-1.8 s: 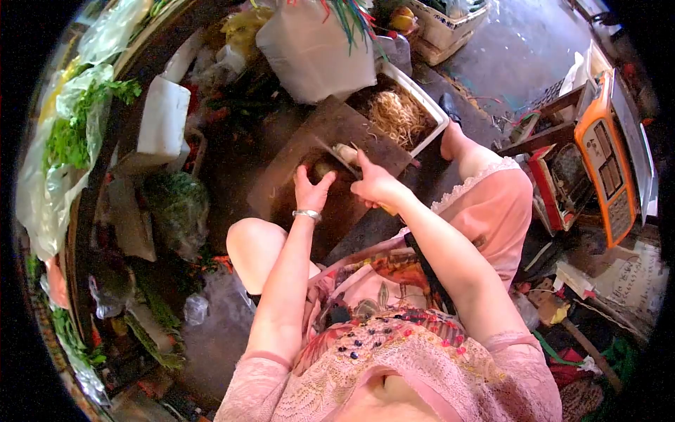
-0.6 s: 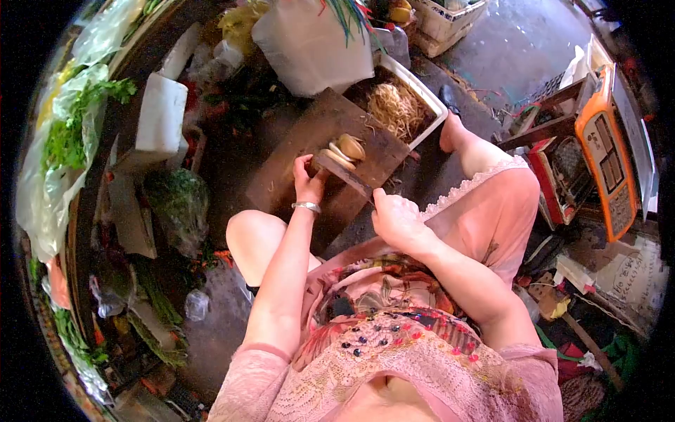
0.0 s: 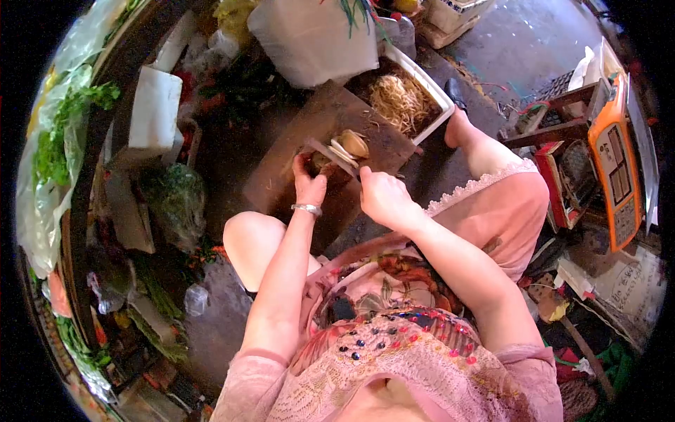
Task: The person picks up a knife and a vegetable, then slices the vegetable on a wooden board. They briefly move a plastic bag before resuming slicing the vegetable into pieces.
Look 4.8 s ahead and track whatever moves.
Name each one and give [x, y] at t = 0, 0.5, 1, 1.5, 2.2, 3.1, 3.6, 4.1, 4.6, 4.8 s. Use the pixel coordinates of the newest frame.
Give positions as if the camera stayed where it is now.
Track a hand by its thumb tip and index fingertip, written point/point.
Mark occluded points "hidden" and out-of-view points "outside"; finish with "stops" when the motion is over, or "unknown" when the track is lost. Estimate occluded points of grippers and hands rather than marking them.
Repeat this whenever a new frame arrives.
kitchen cleaver: [337, 159] [337, 160] [350, 177] [329, 151] [350, 180] [332, 162] [346, 178] [325, 150] [342, 159] [335, 170]
right hand: [370, 188]/[371, 182] [367, 192]/[369, 185] [386, 213]/[387, 203] [357, 175]/[358, 169] [386, 218]/[388, 208] [365, 194]/[368, 186] [383, 212]/[385, 203] [354, 175]/[356, 166] [360, 180]/[368, 172] [366, 203]/[372, 196]

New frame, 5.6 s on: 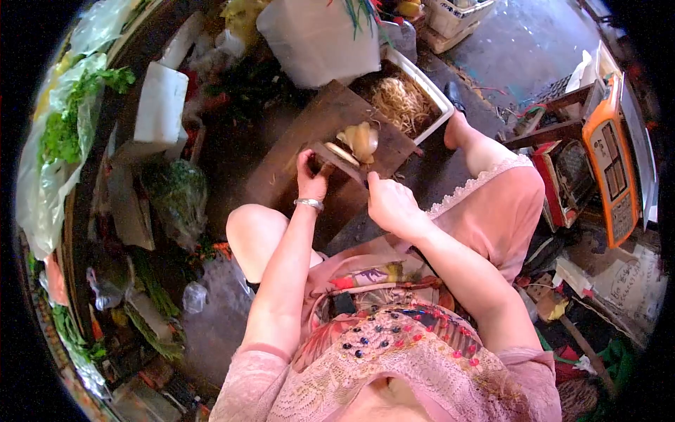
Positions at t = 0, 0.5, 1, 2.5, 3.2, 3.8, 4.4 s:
kitchen cleaver: [344, 166] [335, 146] [353, 176] [338, 145] [337, 143] [341, 145] [335, 153]
right hand: [377, 195]/[379, 187] [362, 172]/[364, 167] [389, 211]/[391, 203] [357, 174]/[366, 165] [354, 172]/[358, 146] [357, 174]/[361, 140] [359, 184]/[362, 171]

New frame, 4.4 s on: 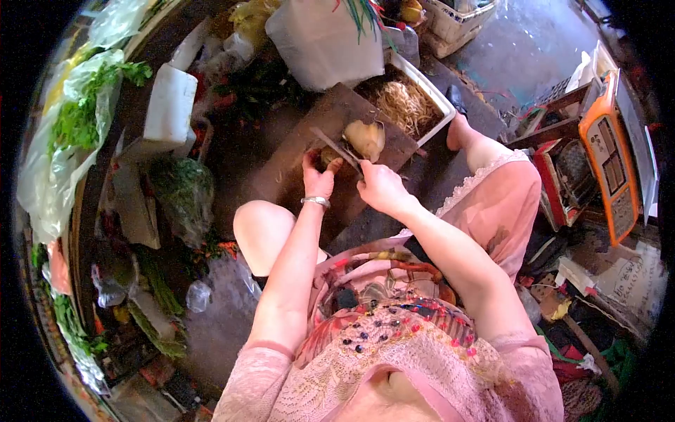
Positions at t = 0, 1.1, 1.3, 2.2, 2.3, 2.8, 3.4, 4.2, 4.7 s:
kitchen cleaver: [340, 151] [344, 165] [338, 156] [344, 166] [350, 172] [351, 174] [345, 166] [355, 143] [353, 174]
right hand: [362, 181]/[366, 169] [377, 193]/[378, 183] [368, 182]/[370, 172] [374, 197]/[378, 188] [381, 203]/[384, 194] [386, 205]/[388, 195] [380, 195]/[382, 186] [359, 161]/[363, 148] [387, 206]/[390, 194]

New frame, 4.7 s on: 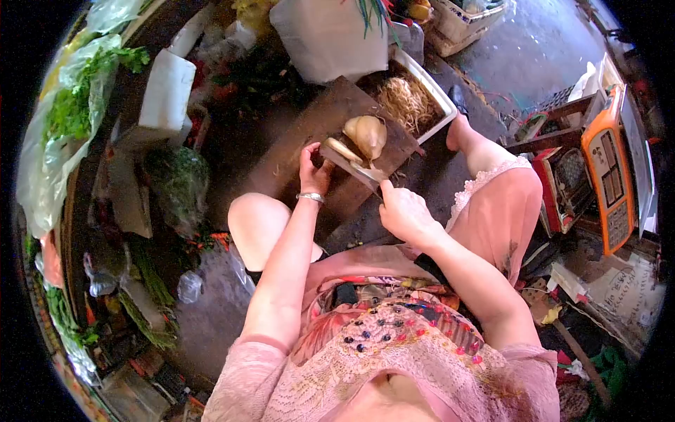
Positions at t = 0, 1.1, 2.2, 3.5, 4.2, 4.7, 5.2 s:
kitchen cleaver: [353, 171] [347, 152] [339, 152] [353, 150] [351, 172] [350, 170] [337, 155]
right hand: [387, 205]/[390, 193] [371, 180]/[377, 172] [371, 178]/[370, 168] [369, 173]/[372, 157] [385, 206]/[388, 194] [383, 201]/[387, 191] [370, 182]/[370, 174]

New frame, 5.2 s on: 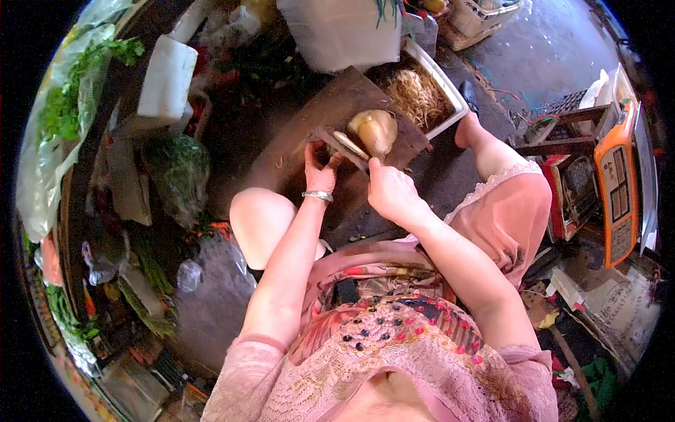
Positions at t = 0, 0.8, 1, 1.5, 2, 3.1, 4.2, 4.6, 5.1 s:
kitchen cleaver: [345, 151] [350, 142] [349, 160] [356, 168] [346, 153] [349, 158] [343, 150] [333, 135] [352, 163]
right hand: [378, 181]/[379, 172] [373, 178]/[375, 157] [380, 195]/[382, 177] [393, 203]/[395, 191] [376, 179]/[377, 171] [382, 192]/[385, 182] [378, 178]/[376, 166] [363, 159]/[364, 150] [386, 199]/[388, 186]

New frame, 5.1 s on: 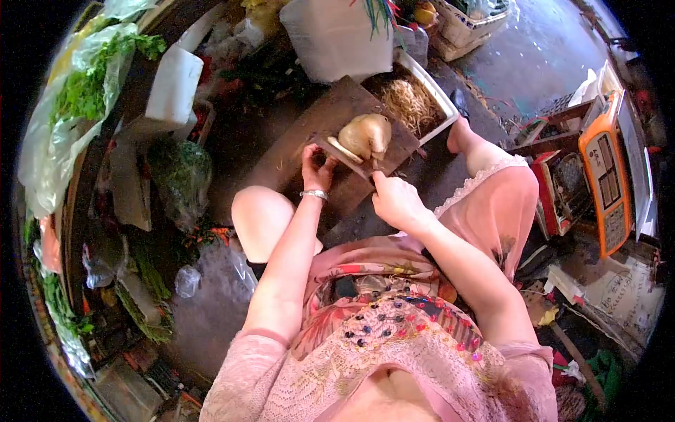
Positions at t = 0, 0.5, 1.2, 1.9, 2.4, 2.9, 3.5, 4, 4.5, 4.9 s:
kitchen cleaver: [347, 160] [353, 165] [338, 141] [345, 159] [355, 169] [339, 154] [336, 146] [346, 133] [355, 129] [334, 138]
right hand: [379, 194]/[381, 183] [388, 195]/[389, 185] [367, 166]/[367, 160] [379, 191]/[381, 182] [390, 203]/[391, 191] [374, 179]/[372, 170] [368, 172]/[368, 165] [363, 164]/[369, 150] [365, 159]/[366, 139] [359, 171]/[358, 146]

